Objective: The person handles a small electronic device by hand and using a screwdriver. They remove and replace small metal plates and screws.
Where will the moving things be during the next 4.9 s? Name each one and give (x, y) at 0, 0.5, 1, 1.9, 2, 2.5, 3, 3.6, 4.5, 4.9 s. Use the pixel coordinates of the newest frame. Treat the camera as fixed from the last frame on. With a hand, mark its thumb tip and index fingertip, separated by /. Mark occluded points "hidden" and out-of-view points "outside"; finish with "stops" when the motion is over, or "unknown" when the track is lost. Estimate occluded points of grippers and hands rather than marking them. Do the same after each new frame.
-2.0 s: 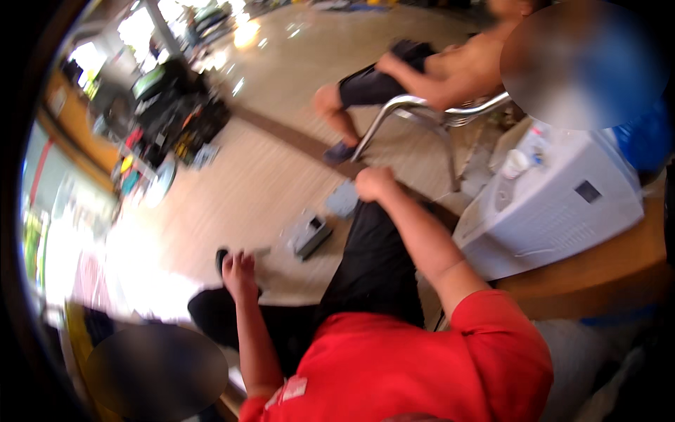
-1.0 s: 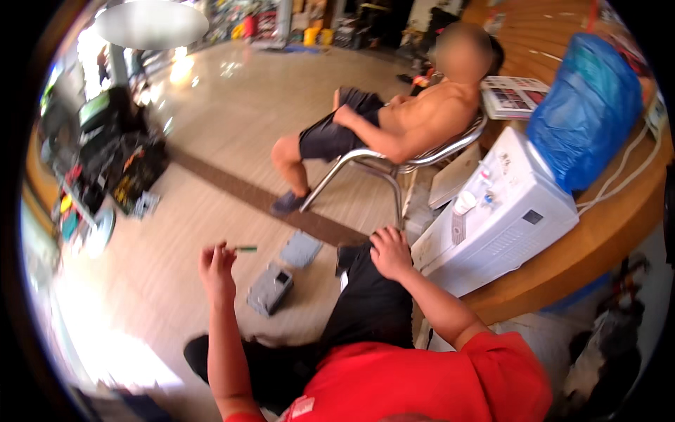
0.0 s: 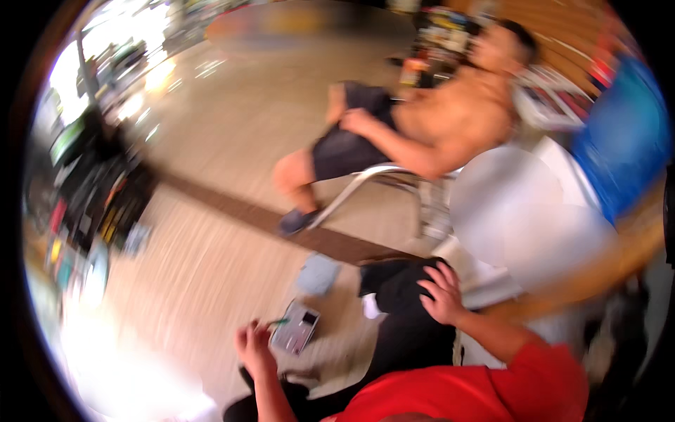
small green-handled screwdriver: (273, 323) (290, 316) (297, 317) (297, 320) (299, 315) (304, 317) (298, 311) (302, 316) stops
left hand: (253, 324)/(254, 324) (269, 320)/(272, 318) (278, 316)/(280, 314) (280, 319)/(283, 317) (282, 316)/(284, 315) (283, 315)/(283, 315) (280, 309)/(281, 309) (282, 310)/(283, 310) stops
right hand: (426, 296)/(425, 283) (425, 300)/(425, 285) (429, 300)/(428, 286) (427, 302)/(427, 289) (429, 302)/(429, 290) (427, 298)/(427, 285) (418, 144)/(424, 115) (440, 146)/(441, 122) (433, 150)/(435, 130) (373, 186)/(368, 189)

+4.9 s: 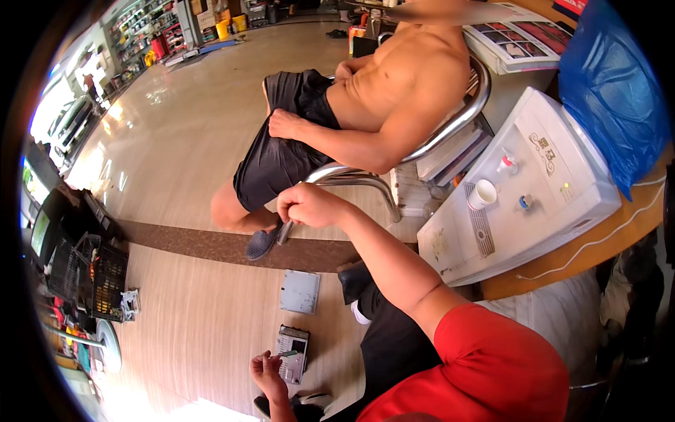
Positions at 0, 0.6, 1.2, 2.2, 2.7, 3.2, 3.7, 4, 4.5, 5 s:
right hand: (295, 214)/(290, 220) (292, 208)/(286, 212) (336, 148)/(341, 112) (336, 142)/(332, 114) (310, 175)/(316, 170) (330, 147)/(323, 140) (270, 213)/(267, 214) (271, 204)/(268, 205) (280, 193)/(276, 195) (284, 191)/(279, 193)

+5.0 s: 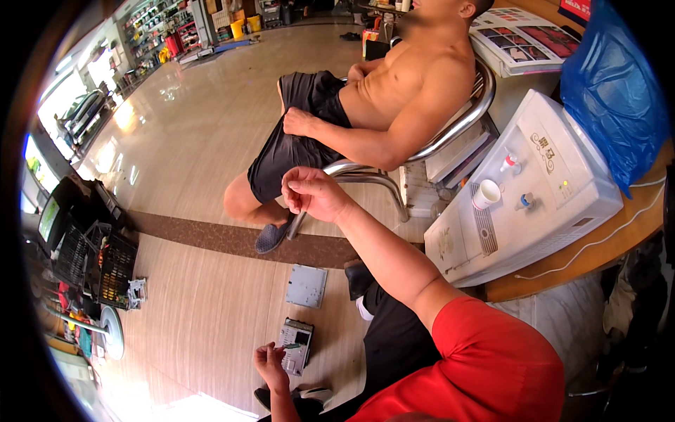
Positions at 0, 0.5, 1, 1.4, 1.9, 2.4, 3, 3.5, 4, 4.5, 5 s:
small green-handled screwdriver: (287, 347) (287, 348) (284, 348) (287, 348) (285, 348) (286, 348) (286, 350) (285, 348) (288, 344) (302, 330) (302, 329)
left hand: (269, 347)/(269, 347) (268, 349)/(269, 349) (265, 348)/(267, 348) (267, 350)/(268, 349) (267, 348)/(268, 347) (269, 348)/(269, 347) (268, 348)/(268, 349) (268, 346)/(269, 347) (273, 344)/(276, 343) (286, 329)/(289, 326) (285, 327)/(287, 325)
right hand: (292, 182)/(288, 184) (342, 143)/(347, 107) (296, 191)/(309, 190) (289, 201)/(296, 200) (293, 196)/(301, 193) (299, 192)/(305, 189) (292, 193)/(302, 191) (292, 200)/(302, 197) (297, 198)/(306, 195) (282, 233)/(291, 230) (269, 279)/(269, 284)

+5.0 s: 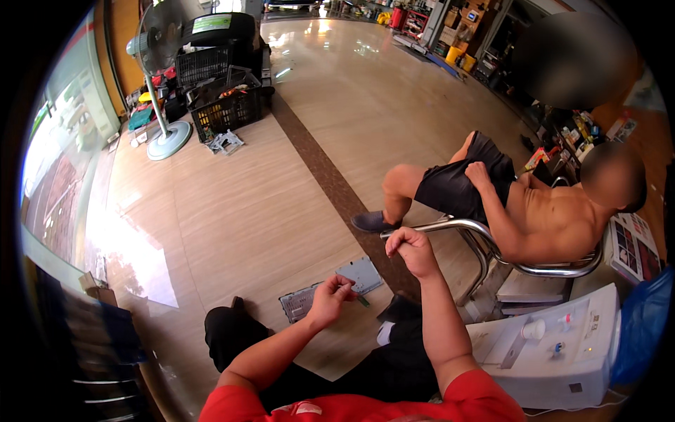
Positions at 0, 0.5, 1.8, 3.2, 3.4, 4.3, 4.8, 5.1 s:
small green-handled screwdriver: (359, 298) (354, 296) (345, 274) hidden hidden (333, 229) (351, 233) (343, 236)
left hand: (349, 284)/(352, 284) (345, 284)/(347, 285) (326, 264)/(328, 266) (307, 272)/(308, 272) (316, 268)/(317, 268) (312, 243)/(313, 240) (331, 238)/(332, 239) (330, 238)/(333, 240)
right hand: (394, 245)/(395, 247) (394, 245)/(389, 246) (353, 284)/(347, 256) (350, 284)/(351, 280) (350, 283)/(351, 277) (350, 243)/(345, 231) (345, 231)/(345, 224) (338, 236)/(337, 228)

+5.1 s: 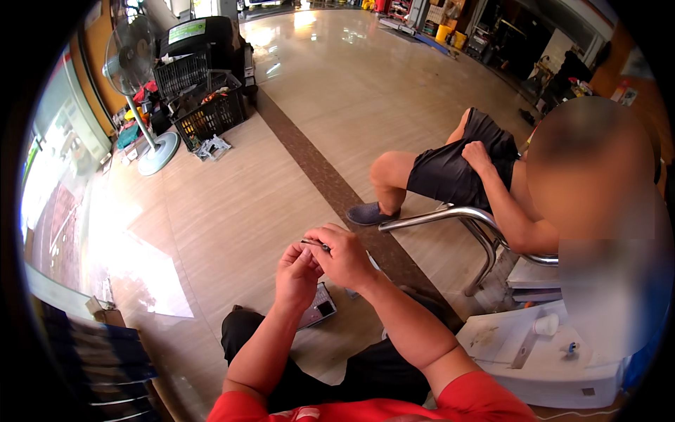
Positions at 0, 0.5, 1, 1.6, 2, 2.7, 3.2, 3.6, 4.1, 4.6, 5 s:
small green-handled screwdriver: (319, 245) (328, 241) (341, 234) (326, 238) (325, 253) (327, 254) (328, 259) (326, 254) (307, 263) (324, 258) (319, 256)
left hand: (306, 247)/(310, 249) (260, 229)/(264, 230) (96, 33)/(98, 34) (272, 272)/(268, 269) (294, 284)/(290, 282) (299, 286)/(295, 283) (298, 289)/(293, 288) (246, 246)/(246, 246) (417, 48)/(423, 41) outside (276, 190)/(275, 193)
right hand: (312, 245)/(310, 236) (316, 237)/(316, 231) (334, 237)/(335, 232) (330, 244)/(331, 241) (331, 257)/(333, 252) (331, 258)/(333, 251) (330, 263)/(331, 256) (332, 257)/(335, 253) (320, 268)/(324, 265) (337, 267)/(341, 261) (336, 265)/(338, 259)

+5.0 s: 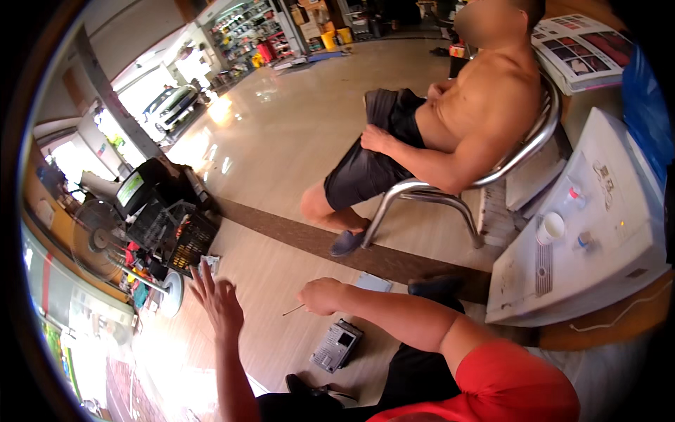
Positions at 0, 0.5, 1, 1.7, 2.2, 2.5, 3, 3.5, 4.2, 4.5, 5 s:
small green-handled screwdriver: (295, 309) (303, 325) (292, 322) (281, 316) (274, 291) (276, 314) (276, 322) (275, 325) (275, 323) (277, 327) (272, 323)
left hand: (227, 285)/(227, 287) (290, 334)/(287, 332) (293, 321)/(293, 321) (284, 314)/(283, 311) (266, 315)/(271, 312) (272, 316)/(275, 314) (274, 316)/(278, 315) (273, 315)/(279, 315) (277, 316)/(285, 313) (278, 319)/(285, 317) (269, 318)/(277, 315)
right hand: (311, 309)/(312, 303) (323, 322)/(323, 320) (301, 321)/(302, 316) (287, 314)/(285, 311) (288, 294)/(290, 288) (289, 312)/(290, 306) (285, 319)/(284, 314) (286, 322)/(283, 317) (286, 319)/(287, 317) (290, 319)/(292, 317) (280, 319)/(280, 316)

